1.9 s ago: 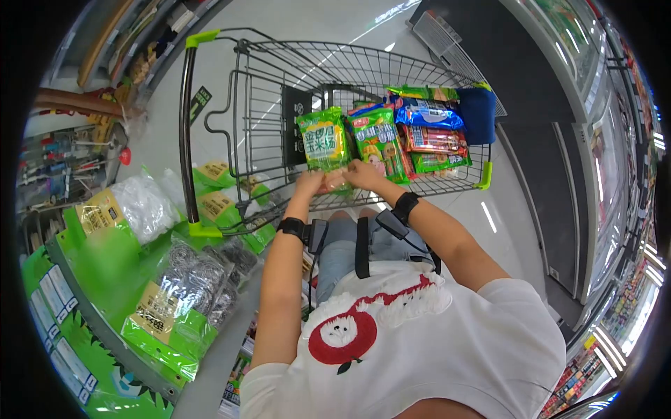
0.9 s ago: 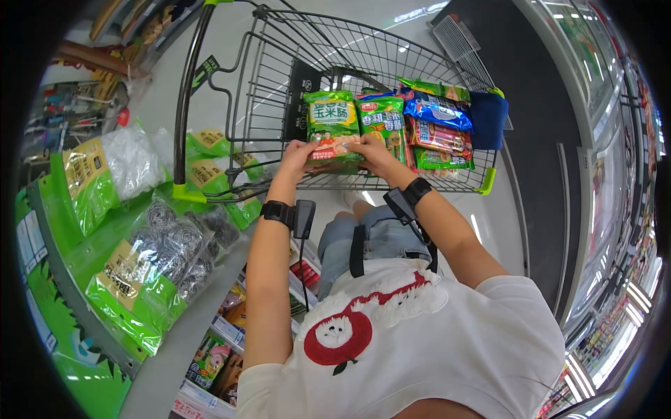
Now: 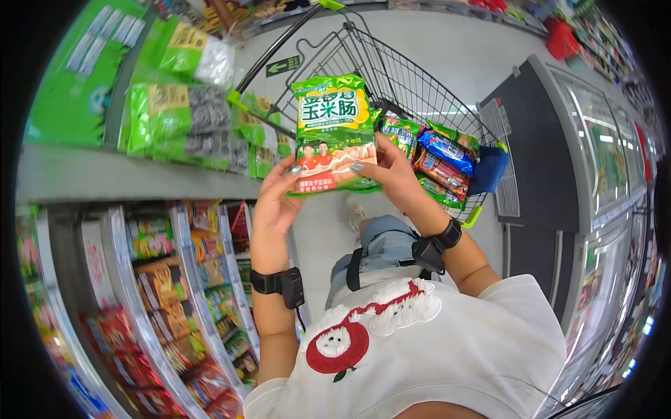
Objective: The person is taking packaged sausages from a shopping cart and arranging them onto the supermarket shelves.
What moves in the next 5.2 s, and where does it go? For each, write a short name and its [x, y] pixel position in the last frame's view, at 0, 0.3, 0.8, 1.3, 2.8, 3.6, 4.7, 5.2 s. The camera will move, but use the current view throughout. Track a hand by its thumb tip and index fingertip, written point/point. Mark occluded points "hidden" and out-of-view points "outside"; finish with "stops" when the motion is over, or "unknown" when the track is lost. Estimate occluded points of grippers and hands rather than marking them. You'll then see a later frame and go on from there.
green and yellow corn sausage pack: [334, 134] [320, 249] [438, 322] [448, 404] outside outside outside outside
left hand: [290, 169]/[298, 157] [284, 262]/[299, 238] [414, 333]/[427, 308] outside/[444, 410] outside outside outside outside
right hand: [357, 166]/[356, 144] [364, 273]/[355, 253] [474, 276]/[466, 284] [452, 389]/[420, 410] outside outside outside outside

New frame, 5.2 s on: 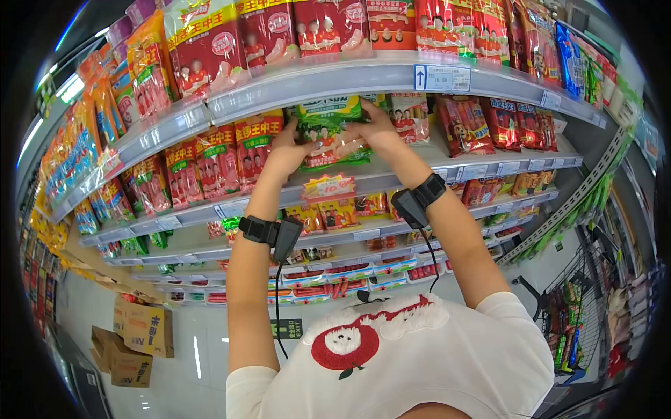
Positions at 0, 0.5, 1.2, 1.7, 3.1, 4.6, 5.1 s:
green and yellow corn sausage pack: [333, 130] [321, 132] [314, 132] [317, 133] hidden hidden hidden
green sweet corn sausage pack with pink cartoon: [576, 313] [576, 313] [576, 313] [576, 313] [576, 313] [578, 316] [603, 305]
left hand: [317, 145]/[299, 118] [314, 153]/[292, 128] [316, 158]/[307, 134] [319, 162]/[307, 134] [541, 307]/[540, 309] [580, 312]/[575, 306] [603, 303]/[600, 304]
right hand: [346, 128]/[345, 104] [334, 139]/[336, 116] [328, 142]/[341, 125] [330, 143]/[345, 121] [546, 326]/[544, 330] [575, 321]/[570, 326] [604, 310]/[600, 316]

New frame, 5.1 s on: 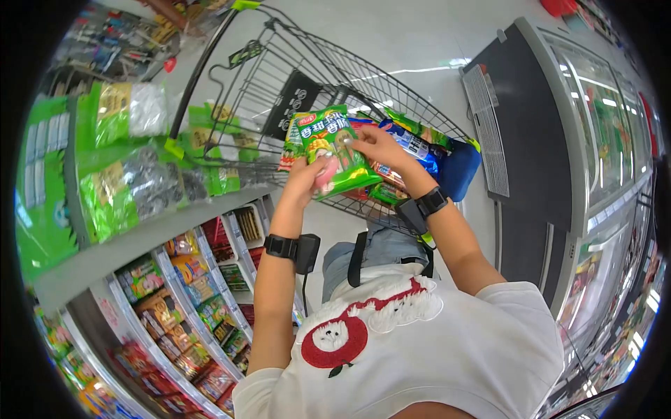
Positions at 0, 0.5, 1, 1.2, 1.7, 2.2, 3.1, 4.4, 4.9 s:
green sweet corn sausage pack with pink cartoon: [333, 150] [289, 350] [295, 385] [284, 369] [271, 379] [238, 387] [183, 378] [105, 315] [104, 323]
left hand: [327, 158]/[328, 151] [294, 340]/[279, 327] [310, 382]/[284, 369] [301, 373]/[273, 363] [287, 362]/[252, 357] [252, 376]/[223, 373] [203, 378]/[192, 372] [112, 311]/[108, 315] [109, 319]/[106, 332]
right hand: [348, 144]/[359, 147] [303, 323]/[304, 298] [287, 350]/[285, 326] [290, 322]/[287, 329] [282, 326]/[274, 350] [231, 346]/[229, 358] [181, 358]/[171, 341] [99, 301]/[90, 294] [97, 308]/[90, 298]

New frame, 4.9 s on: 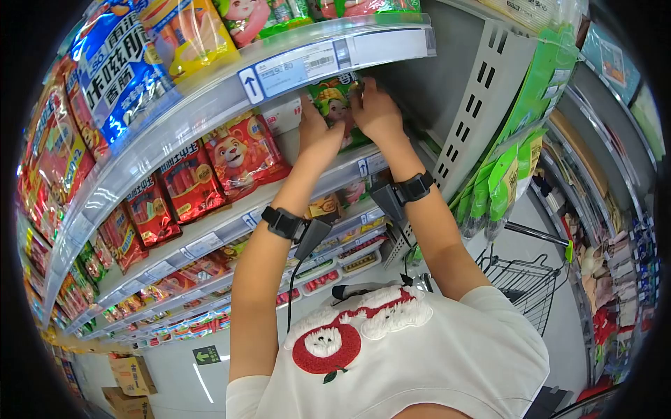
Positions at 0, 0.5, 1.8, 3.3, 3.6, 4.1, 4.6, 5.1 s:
red ham sausage pack with cartoon lion: hidden hidden [482, 392] [482, 386] [481, 396] [497, 386] outside outside
left hand: [341, 120]/[300, 94] [303, 214]/[280, 177] [476, 388]/[472, 387] [475, 390]/[471, 391] [476, 394]/[472, 393] [485, 384]/[490, 372] outside outside
right hand: [354, 95]/[367, 84] [346, 192]/[356, 172] [468, 404]/[475, 402] [466, 403]/[471, 400] [485, 404]/[487, 403] [513, 383]/[505, 377] [355, 415]/[337, 402] [257, 418]/outside

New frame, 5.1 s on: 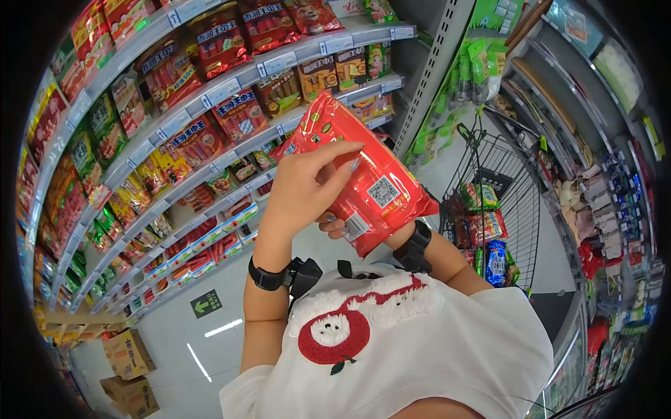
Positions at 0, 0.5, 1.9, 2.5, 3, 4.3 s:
red ham sausage pack with cartoon lion: [354, 174] [351, 189] [331, 133] [340, 113] [229, 100] [158, 80]
left hand: [343, 170]/[355, 150] [363, 187]/[368, 173] [326, 145]/[316, 145] [344, 126]/[326, 126] [232, 125]/[217, 119] [144, 88]/[142, 81]
right hand: [352, 160]/[335, 182] [348, 177]/[339, 197] [344, 129]/[343, 120] [353, 113]/[363, 99] [243, 100]/[253, 70] [168, 71]/[176, 49]

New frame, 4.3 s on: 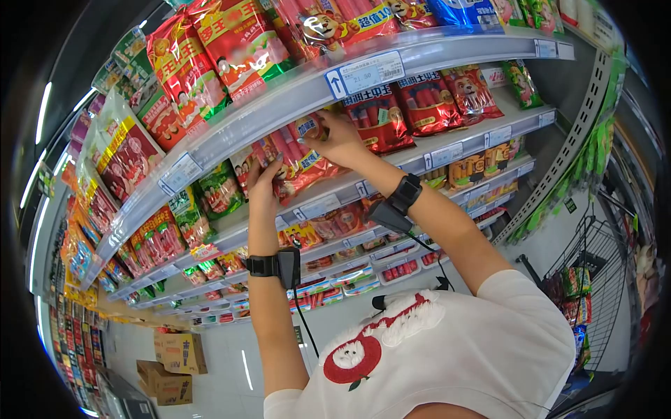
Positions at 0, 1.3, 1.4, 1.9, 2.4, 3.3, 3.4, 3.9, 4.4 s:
red ham sausage pack with cartoon lion: [297, 150] [302, 140] [298, 143] [289, 148] [296, 150] [308, 149] stops
left hand: [278, 159]/[273, 147] [286, 151]/[277, 134] [280, 152]/[272, 137] [276, 157]/[266, 147] [287, 158]/[275, 144] [299, 152]/[288, 136] [299, 152]/[288, 135] [300, 152]/[284, 136] [298, 156]/[281, 140]
right hand: [309, 139]/[317, 111] [309, 133]/[317, 101] [313, 125]/[319, 99] [302, 147]/[317, 100] [306, 152]/[318, 104] [311, 123]/[327, 87] [310, 126]/[329, 90] [351, 146]/[367, 96] [360, 153]/[356, 103]

